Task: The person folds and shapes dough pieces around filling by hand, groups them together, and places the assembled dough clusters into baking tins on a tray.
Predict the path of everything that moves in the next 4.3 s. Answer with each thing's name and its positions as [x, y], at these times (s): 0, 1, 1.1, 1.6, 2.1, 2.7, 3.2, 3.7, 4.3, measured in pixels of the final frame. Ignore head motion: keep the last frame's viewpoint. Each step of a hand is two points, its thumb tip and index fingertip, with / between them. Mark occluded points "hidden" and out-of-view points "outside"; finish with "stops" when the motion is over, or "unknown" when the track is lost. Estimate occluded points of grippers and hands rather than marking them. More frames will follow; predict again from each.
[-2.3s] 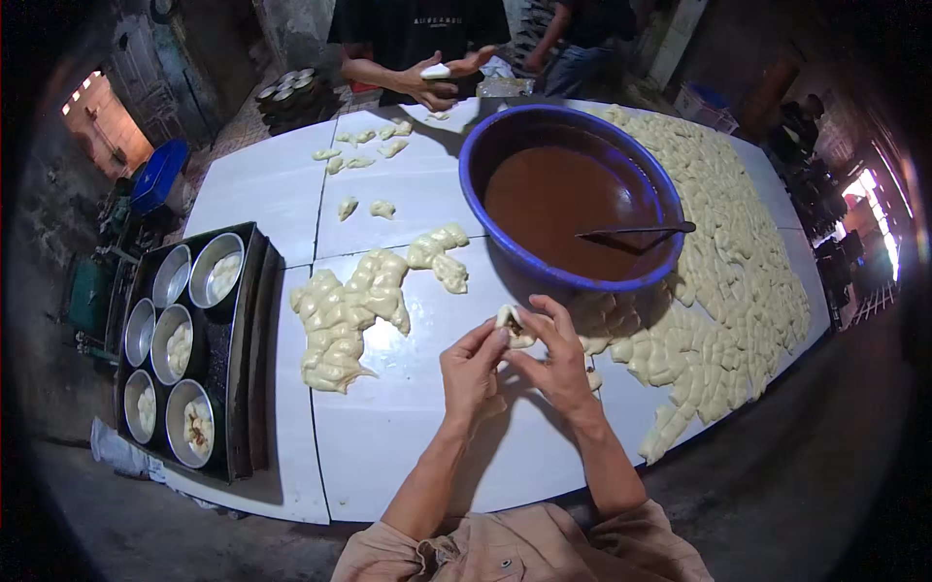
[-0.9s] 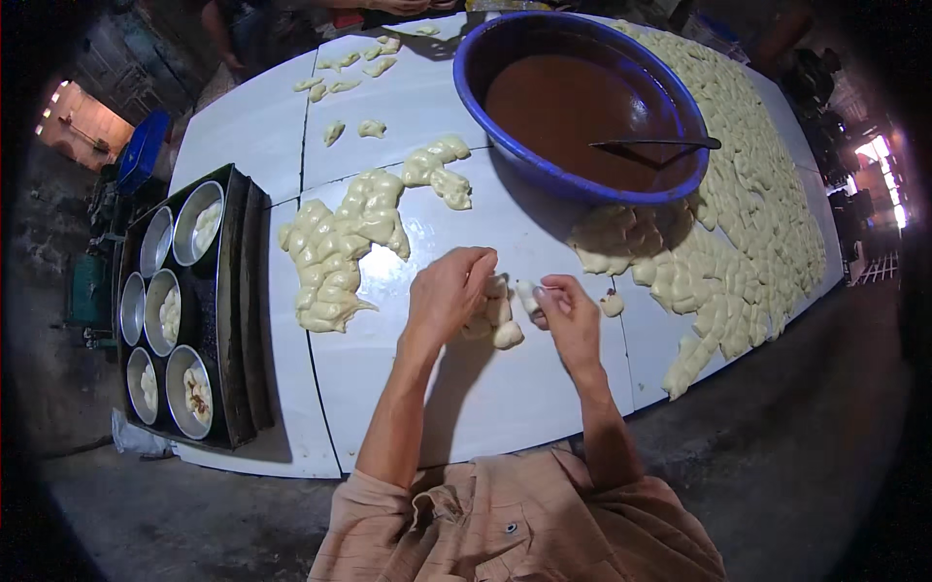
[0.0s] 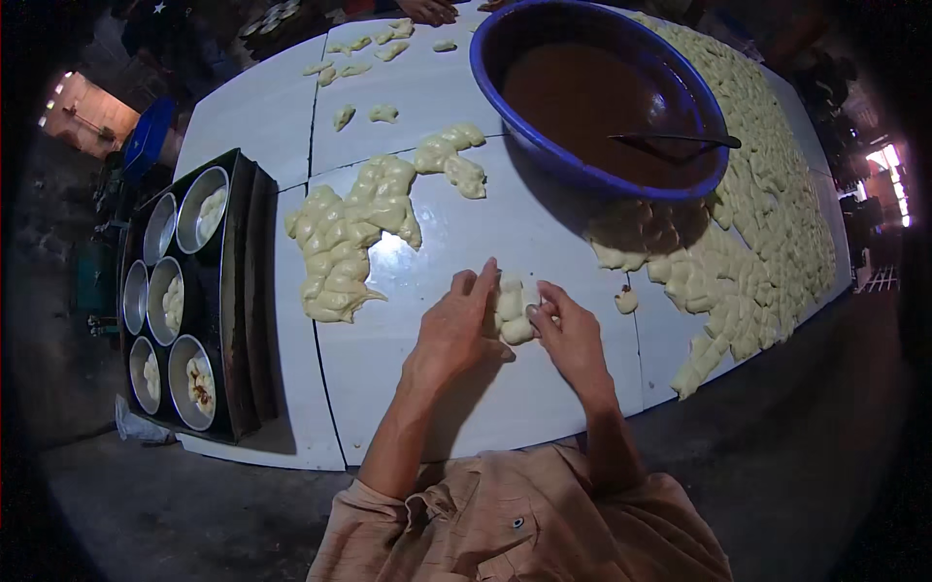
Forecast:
cluster of filled dough balls: [511, 311] [156, 299] [146, 301] [163, 295] [140, 299] stops
lump of raw dough portions: [698, 364] [698, 364] [698, 364] [698, 364] [698, 364] [698, 364] [707, 358] [682, 372] [422, 330]
left hand: [501, 353]/[488, 260] [181, 331]/[145, 284] [164, 329]/[130, 284] [160, 308]/[153, 283] [141, 308]/[129, 287] [506, 403]/[516, 358] [696, 363]/[704, 324] [668, 385]/[683, 318] [393, 354]/[374, 295]
right hand: [533, 310]/[541, 286] [169, 297]/[172, 271] [150, 296]/[154, 273] [159, 274]/[165, 266] [146, 246]/[150, 232] [658, 396]/[657, 391] [708, 356]/[717, 358] [693, 370]/[690, 363] [480, 328]/[493, 322]

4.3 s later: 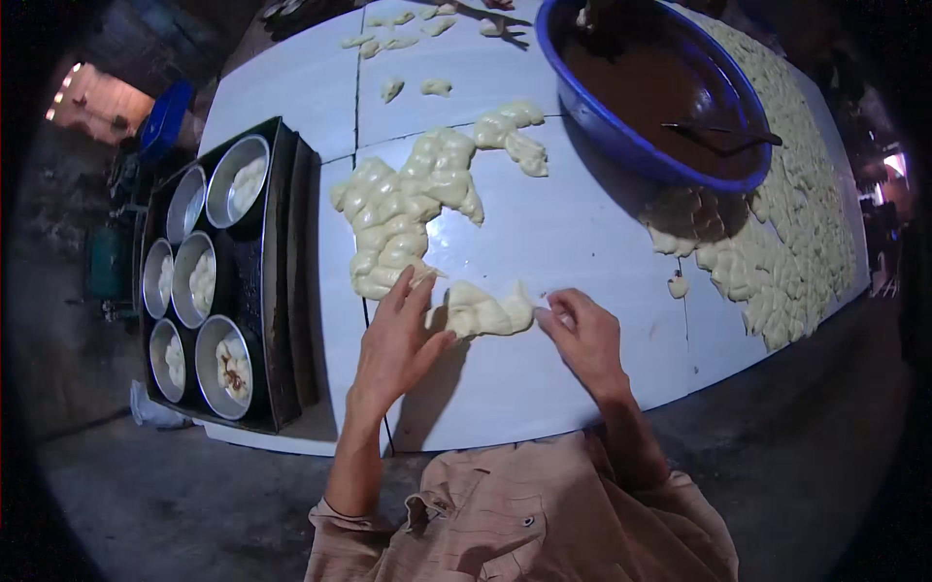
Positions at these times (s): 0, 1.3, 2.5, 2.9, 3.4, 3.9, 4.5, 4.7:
lump of raw dough portions: [485, 310] [444, 322] [455, 319] stops
small dough piece: hidden [595, 303] [676, 135] [676, 141] [597, 248] [555, 288] [575, 310] [575, 323]
left hand: [453, 336]/[435, 274] [535, 326]/[519, 288] [639, 265]/[625, 230] [622, 248]/[616, 232] [572, 244]/[575, 237] [550, 252]/[551, 247] [571, 309]/[573, 288] [566, 312]/[568, 308]
right hand: [543, 310]/[552, 304] [589, 306]/[581, 293] [678, 131]/[670, 131] [668, 117]/[664, 129] [604, 262]/[604, 226] [566, 296]/[555, 278] [582, 290]/[592, 285] [573, 313]/[582, 297]

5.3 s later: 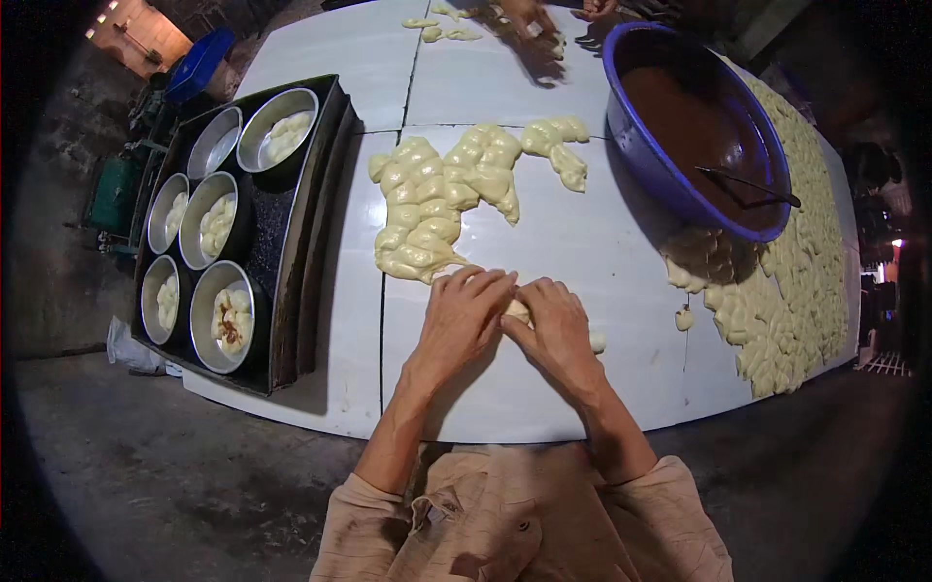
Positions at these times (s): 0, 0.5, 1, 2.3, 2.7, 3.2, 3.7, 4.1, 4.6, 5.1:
small dough piece: hidden [534, 295] [559, 306] [697, 171] [711, 186] [627, 248] [599, 277] [616, 291] [596, 325] hidden
left hand: [496, 303]/[506, 275] [515, 316]/[515, 251] [519, 314]/[522, 302] [656, 280]/[642, 248] [659, 254]/[653, 244] [612, 246]/[609, 243] [608, 246]/[599, 241] [620, 283]/[623, 269] [587, 301]/[572, 277] [483, 323]/[441, 269]
right hand: [512, 314]/[525, 295] [526, 297]/[527, 286] [544, 314]/[545, 311] [696, 170]/[692, 170] [711, 158]/[703, 163] [624, 266]/[637, 235] [608, 299]/[611, 257] [625, 278]/[638, 268] [607, 327]/[609, 312] [498, 307]/[488, 277]

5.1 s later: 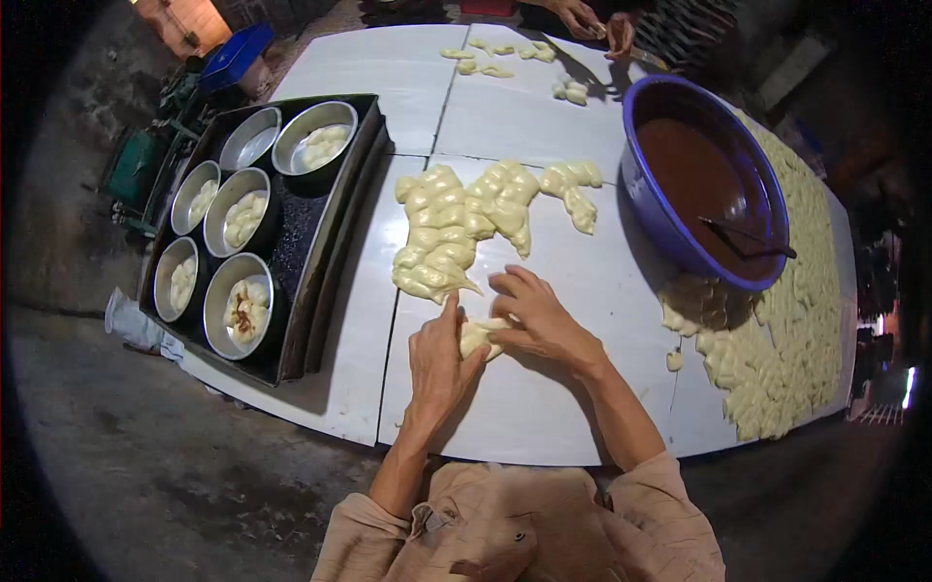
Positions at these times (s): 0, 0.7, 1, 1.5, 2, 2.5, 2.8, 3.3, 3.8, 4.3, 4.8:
small dough piece: hidden [530, 320] [521, 329] [545, 330] [576, 326] [647, 343] [690, 293] [685, 236] [678, 283] [624, 283] [635, 300]
left hand: [485, 347]/[451, 292] [512, 341]/[492, 279] [525, 351]/[503, 281] [515, 339]/[523, 319] [568, 338]/[557, 313] [659, 368]/[638, 278] [660, 348]/[629, 273] [605, 337]/[603, 314] [656, 285]/[667, 284] [617, 289]/[608, 270] [632, 302]/[628, 289]
right hand: [500, 333]/[494, 305] [524, 333]/[525, 322] [516, 331]/[508, 322] [529, 340]/[529, 335] [584, 322]/[574, 303] [635, 333]/[637, 320] [708, 276]/[701, 270] [682, 234]/[678, 231] [699, 254]/[692, 250] [620, 301]/[629, 281] [632, 316]/[639, 292]

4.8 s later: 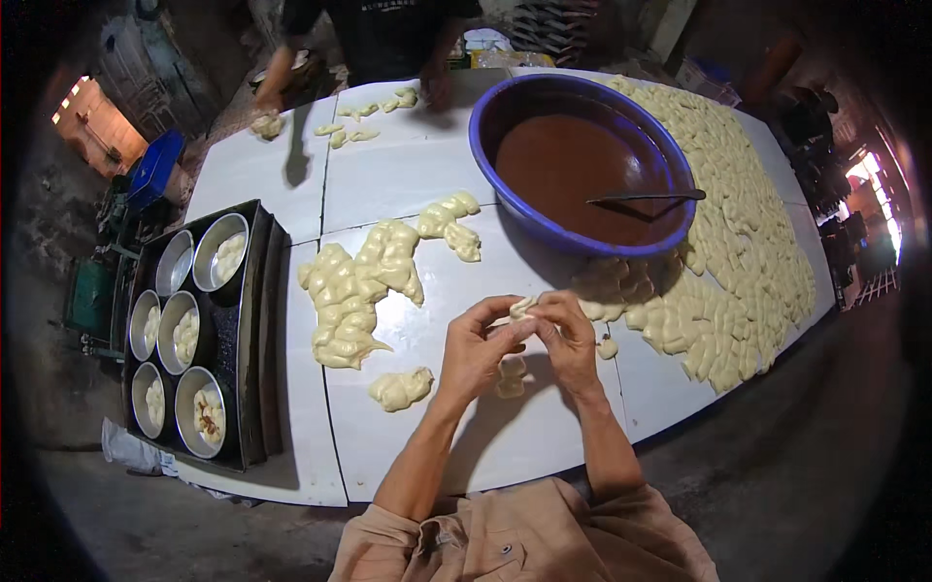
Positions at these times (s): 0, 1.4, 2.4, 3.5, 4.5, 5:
small dough piece: [523, 310] [485, 369] stops
small dough piece: hidden hidden [502, 368] [541, 374] [576, 341] [550, 337]
left hand: [520, 312]/[518, 300] [409, 396]/[400, 363] [485, 391]/[465, 349] [535, 375]/[529, 371] [453, 262]/[433, 226] [542, 331]/[533, 314]
right hand: [528, 325]/[527, 300] [420, 390]/[418, 364] [505, 380]/[509, 314] [543, 379]/[541, 369] [573, 351]/[583, 325] [560, 338]/[565, 326]

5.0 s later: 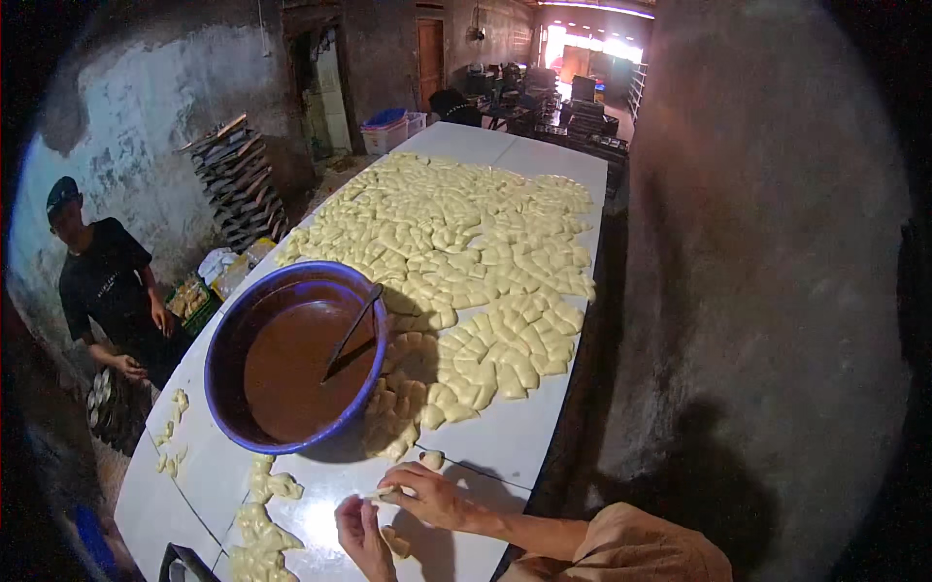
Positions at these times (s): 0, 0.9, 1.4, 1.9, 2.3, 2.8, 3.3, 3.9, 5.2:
lump of raw dough portions: outside outside outside outside outside outside outside outside [368, 579]
small dough piece: [387, 495] [340, 399] [329, 418] [352, 483] [359, 504] [363, 507] [370, 520] [379, 517] [379, 517]
left hand: [369, 503]/[359, 494] [377, 498]/[370, 488] [336, 465]/[346, 448] [339, 498]/[337, 488] [326, 496]/[334, 490] [349, 513]/[349, 502] [334, 548]/[322, 536] outside outside/[343, 576]
right hand: [386, 494]/[382, 482] [332, 408]/[333, 402] [298, 404]/[300, 406] [360, 496]/[333, 478] [356, 512]/[347, 508] [356, 503]/[352, 494] [369, 522]/[356, 512] [404, 550]/[414, 535] [366, 570]/[362, 573]

